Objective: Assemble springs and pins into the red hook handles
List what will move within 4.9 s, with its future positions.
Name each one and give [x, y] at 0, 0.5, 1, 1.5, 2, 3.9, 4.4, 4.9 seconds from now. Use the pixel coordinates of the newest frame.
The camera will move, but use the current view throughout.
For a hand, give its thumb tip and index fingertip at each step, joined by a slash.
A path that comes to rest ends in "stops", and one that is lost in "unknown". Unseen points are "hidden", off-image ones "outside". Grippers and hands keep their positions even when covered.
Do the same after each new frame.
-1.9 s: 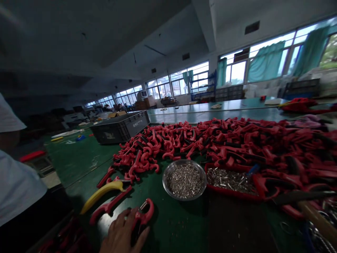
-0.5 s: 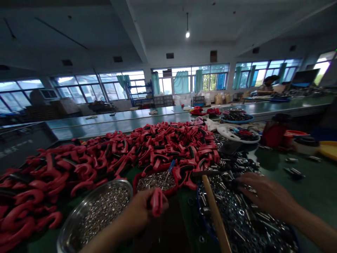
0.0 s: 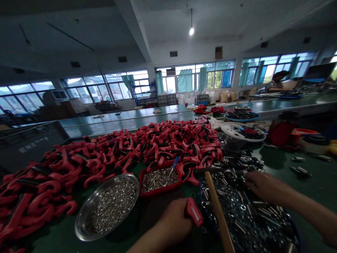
red hook handle: [193, 212] [220, 210] [239, 204] [216, 196] [184, 215] [189, 239] [182, 229] [200, 230]
metal spring piece: hidden [247, 179] [263, 194] [246, 196] [203, 208] hidden [195, 220] [205, 214]
left hand: [196, 222]/[200, 218] [217, 213]/[217, 211] [232, 206]/[233, 203] [231, 201]/[226, 205] [200, 222]/[195, 220] [201, 251]/[197, 247] [199, 241]/[192, 233] [188, 237]/[196, 224]
right hand: [248, 182]/[247, 185] [245, 183]/[243, 182] [270, 196]/[267, 189] [246, 198]/[240, 191] [204, 207]/[203, 202] unknown

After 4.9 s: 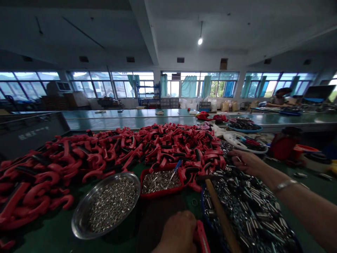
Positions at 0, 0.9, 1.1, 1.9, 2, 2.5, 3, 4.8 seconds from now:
red hook handle: [202, 237] [211, 238] [180, 218] [176, 225] [176, 222] [184, 236] [179, 229] [186, 231]
metal spring piece: [210, 220] [226, 211] [209, 214] [200, 227] [200, 220] [203, 218] [203, 219] [185, 217]
left hand: [189, 243]/[197, 230] [204, 238]/[207, 231] [199, 224]/[195, 221] [194, 231]/[190, 228] [198, 232]/[192, 224] [187, 243]/[189, 235] [199, 240]/[191, 230] [180, 212]/[191, 225]
right hand: [233, 148]/[228, 149] [227, 213]/[222, 204] [210, 216]/[205, 203] [203, 227]/[201, 218] [203, 217]/[200, 195] [202, 217]/[198, 209] [202, 226]/[202, 209] [242, 195]/[234, 199]

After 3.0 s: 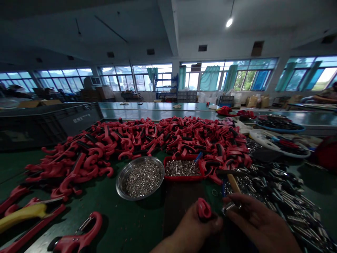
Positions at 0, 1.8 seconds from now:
metal spring piece: [229, 207] [208, 203]
left hand: [225, 223]/[215, 214] [204, 198]/[213, 211]
right hand: [227, 213]/[226, 199] [271, 197]/[260, 199]

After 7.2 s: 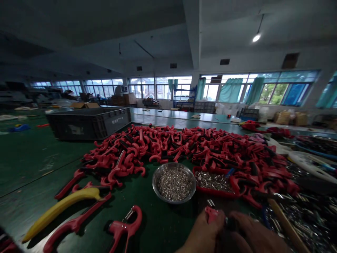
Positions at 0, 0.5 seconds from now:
red hook handle: [212, 216] [232, 251]
metal spring piece: [211, 203] [236, 232]
left hand: [224, 214]/[224, 216] outside

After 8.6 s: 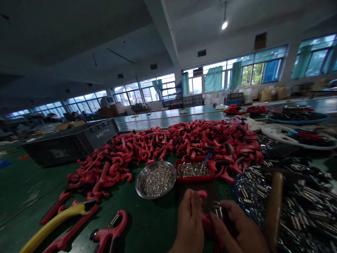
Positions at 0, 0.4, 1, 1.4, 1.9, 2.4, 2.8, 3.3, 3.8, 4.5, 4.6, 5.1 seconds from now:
red hook handle: [206, 219] [210, 227] [208, 226] [209, 229] [207, 229] [205, 226] [203, 228] [205, 235] [206, 219] [200, 210] [205, 210] [202, 205]
metal spring piece: [217, 209] [220, 207] [212, 215] [216, 216] [216, 219] [212, 218] [211, 218] [211, 230] [213, 208] [208, 206] [213, 208] [214, 208]
left hand: [195, 193]/[204, 200] [196, 202]/[202, 209] [197, 203]/[207, 217] [199, 201]/[208, 213] [195, 200]/[206, 211] [197, 202]/[206, 216] [196, 206]/[204, 215] [199, 208]/[204, 226] unknown
right hand: [214, 217]/[213, 212] [214, 214]/[213, 210] [212, 220]/[210, 217] [214, 220]/[213, 215] [215, 223]/[213, 217] [211, 224]/[209, 217] [211, 228]/[207, 216] [209, 234]/[202, 230] [208, 204]/[200, 207] [217, 200]/[214, 201] [211, 185]/[209, 184] [190, 172]/[190, 169]

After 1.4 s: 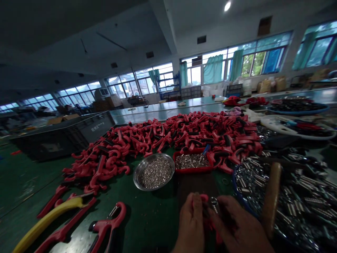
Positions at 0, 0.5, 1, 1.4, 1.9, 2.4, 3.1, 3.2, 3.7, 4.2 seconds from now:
red hook handle: [207, 219] [205, 218] [204, 215] [202, 217] [203, 223] [204, 208] [198, 199] [203, 199] [200, 195] [200, 195]
metal spring piece: [214, 205] [214, 208] [211, 207] [210, 208] [209, 217] [212, 197] [206, 195] [211, 197] stops
left hand: [198, 192]/[207, 202] [194, 191]/[204, 201] [196, 193]/[205, 206] [195, 197]/[202, 205] [198, 199]/[203, 215] unknown
right hand: [213, 210]/[212, 205] [214, 213]/[212, 207] [209, 213]/[207, 207] [209, 218]/[205, 206] [207, 222]/[200, 218] [207, 194]/[199, 198] [215, 190]/[212, 190] [210, 176]/[208, 175] [188, 163]/[189, 160] [194, 156]/[196, 156]

